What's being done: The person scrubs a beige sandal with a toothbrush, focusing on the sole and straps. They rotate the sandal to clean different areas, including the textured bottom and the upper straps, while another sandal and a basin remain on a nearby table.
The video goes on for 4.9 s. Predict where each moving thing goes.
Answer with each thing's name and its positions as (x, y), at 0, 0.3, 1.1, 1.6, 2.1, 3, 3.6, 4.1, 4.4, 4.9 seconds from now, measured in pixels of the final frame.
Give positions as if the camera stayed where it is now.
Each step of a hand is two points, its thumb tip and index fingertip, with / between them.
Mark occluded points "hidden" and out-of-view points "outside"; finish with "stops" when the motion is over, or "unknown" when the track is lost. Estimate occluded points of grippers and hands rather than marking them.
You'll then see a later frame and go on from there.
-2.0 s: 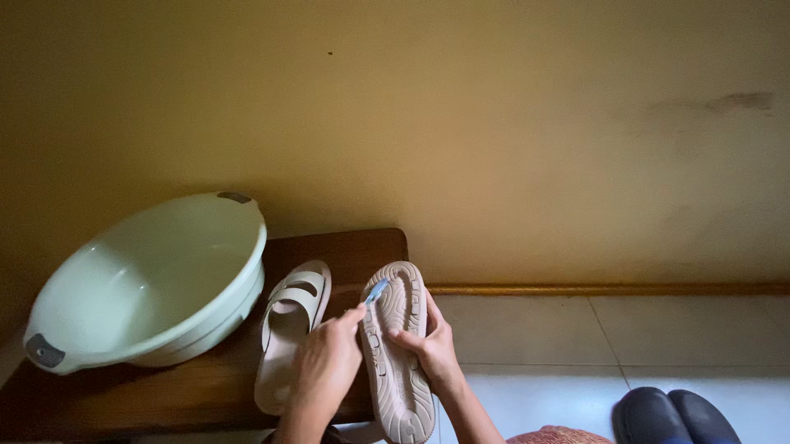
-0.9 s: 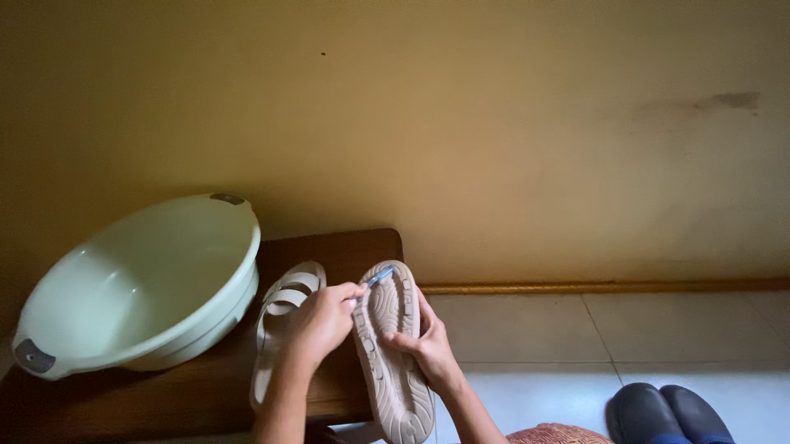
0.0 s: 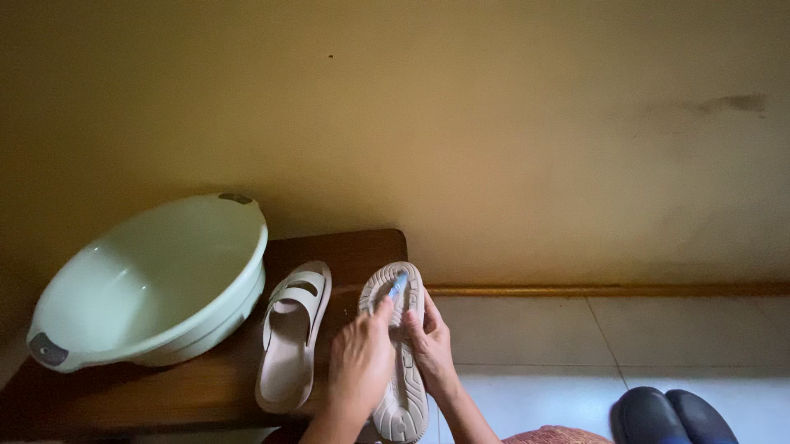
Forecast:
blue toothbrush: (395, 291) (397, 303) (393, 324) (391, 296) (397, 282) (387, 312) (392, 346) (378, 345) (375, 329) (371, 340)
left hand: (375, 325)/(381, 299) (379, 340)/(384, 309) (366, 367)/(378, 330) (370, 328)/(378, 302) (387, 303)/(386, 294) (365, 355)/(372, 316) (375, 388)/(381, 349) (357, 384)/(367, 349) (359, 366)/(362, 333) (342, 381)/(355, 344)
right hand: (409, 311)/(411, 286) (418, 305)/(415, 286) (423, 303)/(418, 287) (420, 307)/(416, 289) (417, 308)/(418, 290) (419, 304)/(415, 289) (421, 302)/(419, 288) (419, 299)/(416, 285) stops

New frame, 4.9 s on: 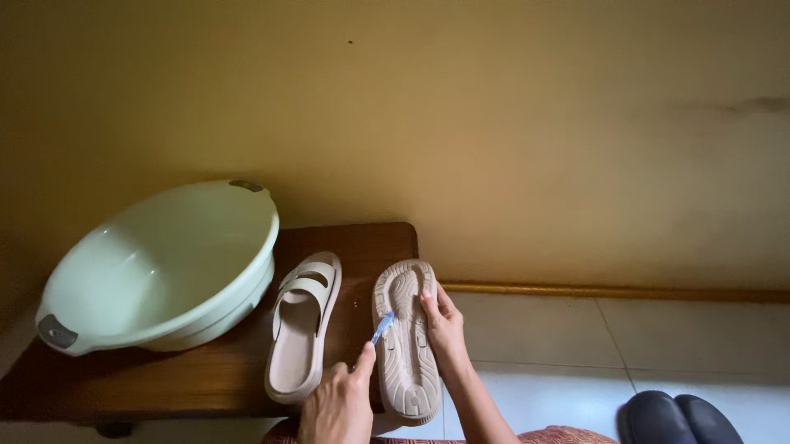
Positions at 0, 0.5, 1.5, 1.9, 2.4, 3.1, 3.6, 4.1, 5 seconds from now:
beige sandal: (407, 340) (406, 340) (403, 334) (396, 337) (397, 329) (400, 329) (398, 329) (401, 326) (401, 323)
blue toothbrush: (379, 332) (376, 324) (377, 317) (377, 327) (386, 334) (395, 316) (408, 328) (397, 326) (385, 311)
left hand: (349, 371)/(363, 335) (346, 371)/(359, 337) (354, 356)/(361, 324) (358, 368)/(360, 330) (364, 379)/(370, 344) (382, 345)/(383, 330) (381, 363)/(395, 330) (374, 363)/(379, 332) (366, 345)/(369, 316)
right hand: (425, 290)/(424, 277) (424, 291)/(423, 277) (423, 288)/(421, 273) (412, 290)/(420, 275) (410, 312)/(430, 294) (423, 302)/(426, 284) (431, 301)/(428, 286) (420, 299)/(431, 284) (409, 295)/(437, 277)

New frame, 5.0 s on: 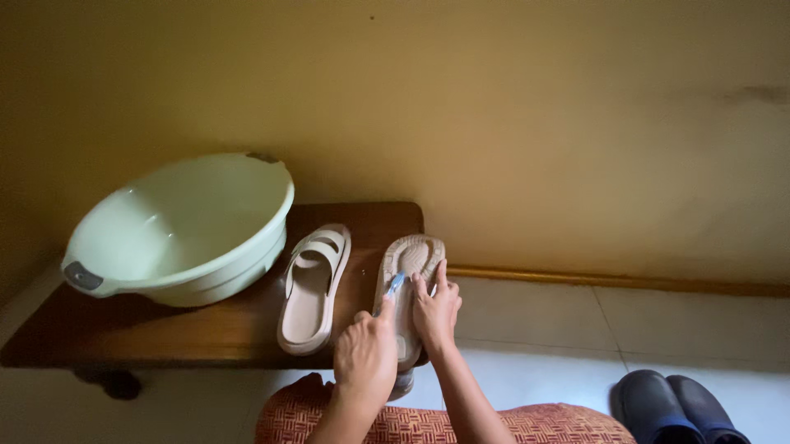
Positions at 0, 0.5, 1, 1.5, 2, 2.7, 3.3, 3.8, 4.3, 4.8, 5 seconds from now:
beige sandal: (406, 303) (405, 304) (404, 304) (404, 305) (405, 303) (399, 297) (400, 296) (405, 290) stops
blue toothbrush: (391, 289) (388, 282) (381, 285) (381, 295) (385, 305) (371, 340) (367, 309) (380, 310) (374, 319) (382, 340) (378, 328)
left hand: (372, 320)/(376, 293) (377, 314)/(374, 291) (357, 314)/(366, 291) (359, 335)/(368, 301) (358, 343)/(368, 315) (337, 381)/(360, 339) (341, 350)/(350, 328) (358, 346)/(368, 318) (350, 379)/(362, 337) (357, 393)/(370, 352) (355, 384)/(364, 346)
right hand: (415, 277)/(443, 260) (405, 282)/(445, 260) (396, 288)/(444, 262) (394, 287)/(447, 260) (401, 291)/(449, 269) (397, 286)/(436, 256) (396, 283)/(437, 257) (404, 280)/(440, 261) (408, 281)/(437, 261) (416, 278)/(435, 262) (415, 280)/(434, 264)

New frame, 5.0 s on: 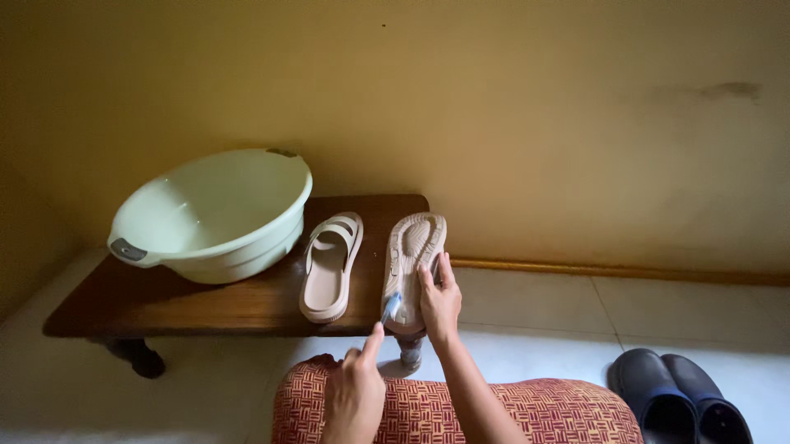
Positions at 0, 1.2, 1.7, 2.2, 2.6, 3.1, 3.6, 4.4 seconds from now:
blue toothbrush: (388, 313) (400, 319) (403, 306) (408, 293) (412, 292) (413, 283) (420, 276) (419, 285)
left hand: (366, 365)/(374, 329) (376, 371)/(391, 330) (379, 348)/(389, 312) (385, 326)/(396, 297) (392, 334)/(402, 298) (392, 314)/(402, 289) (403, 300)/(411, 289) (396, 313)/(405, 294)
right hand: (423, 268)/(441, 254) (427, 275)/(434, 261) (426, 277)/(437, 263) (429, 281)/(437, 265) (433, 286)/(438, 268) stops

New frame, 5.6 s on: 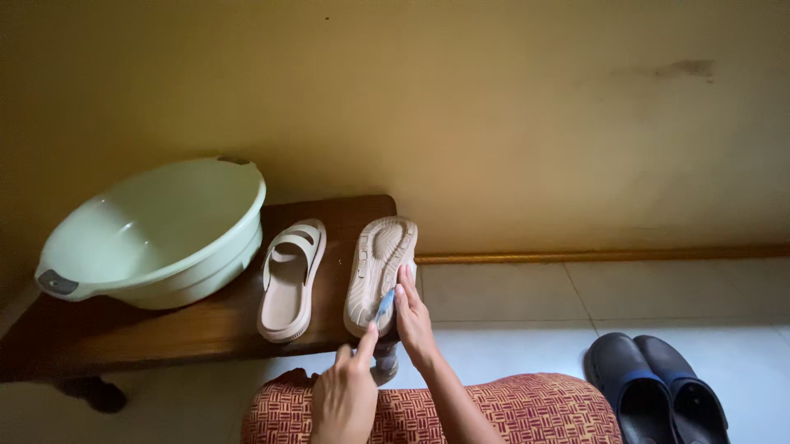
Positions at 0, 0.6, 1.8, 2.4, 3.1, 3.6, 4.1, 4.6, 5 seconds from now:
beige sandal: (380, 277) (381, 277) (437, 287) (516, 318) (547, 330) (549, 331) (557, 330) stops
blue toothbrush: (381, 311) (363, 326) (448, 311) (513, 356) (528, 356) (550, 383) (544, 388) (528, 374) (532, 382)
left hand: (358, 362)/(369, 318) (336, 377)/(351, 335) (428, 349)/(433, 310) (469, 400)/(496, 361) (491, 404)/(513, 367) (514, 418)/(537, 381) (499, 429)/(528, 392) (485, 417)/(514, 378) (489, 427)/(516, 390)
right hand: (399, 287)/(402, 266) (390, 288)/(402, 264) (470, 290)/(441, 286) (543, 350)/(508, 326) (570, 353)/(537, 336) (572, 356)/(537, 335) (577, 357)/(547, 335) stops

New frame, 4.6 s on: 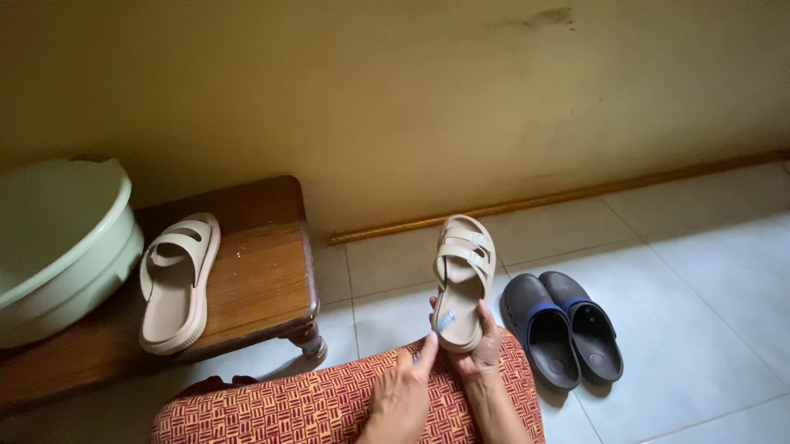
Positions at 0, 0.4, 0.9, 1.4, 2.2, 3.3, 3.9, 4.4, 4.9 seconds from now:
blue toothbrush: (441, 327) (445, 333) (440, 325) (432, 321) (454, 335) (434, 314) (444, 298) (450, 298) (462, 312)
left hand: (406, 375)/(430, 333) (410, 383)/(433, 344) (406, 375)/(428, 335) (404, 374)/(423, 326) (415, 380)/(440, 341) (405, 358)/(423, 321) (414, 346)/(434, 308) (428, 339)/(443, 302) (428, 353)/(450, 317)

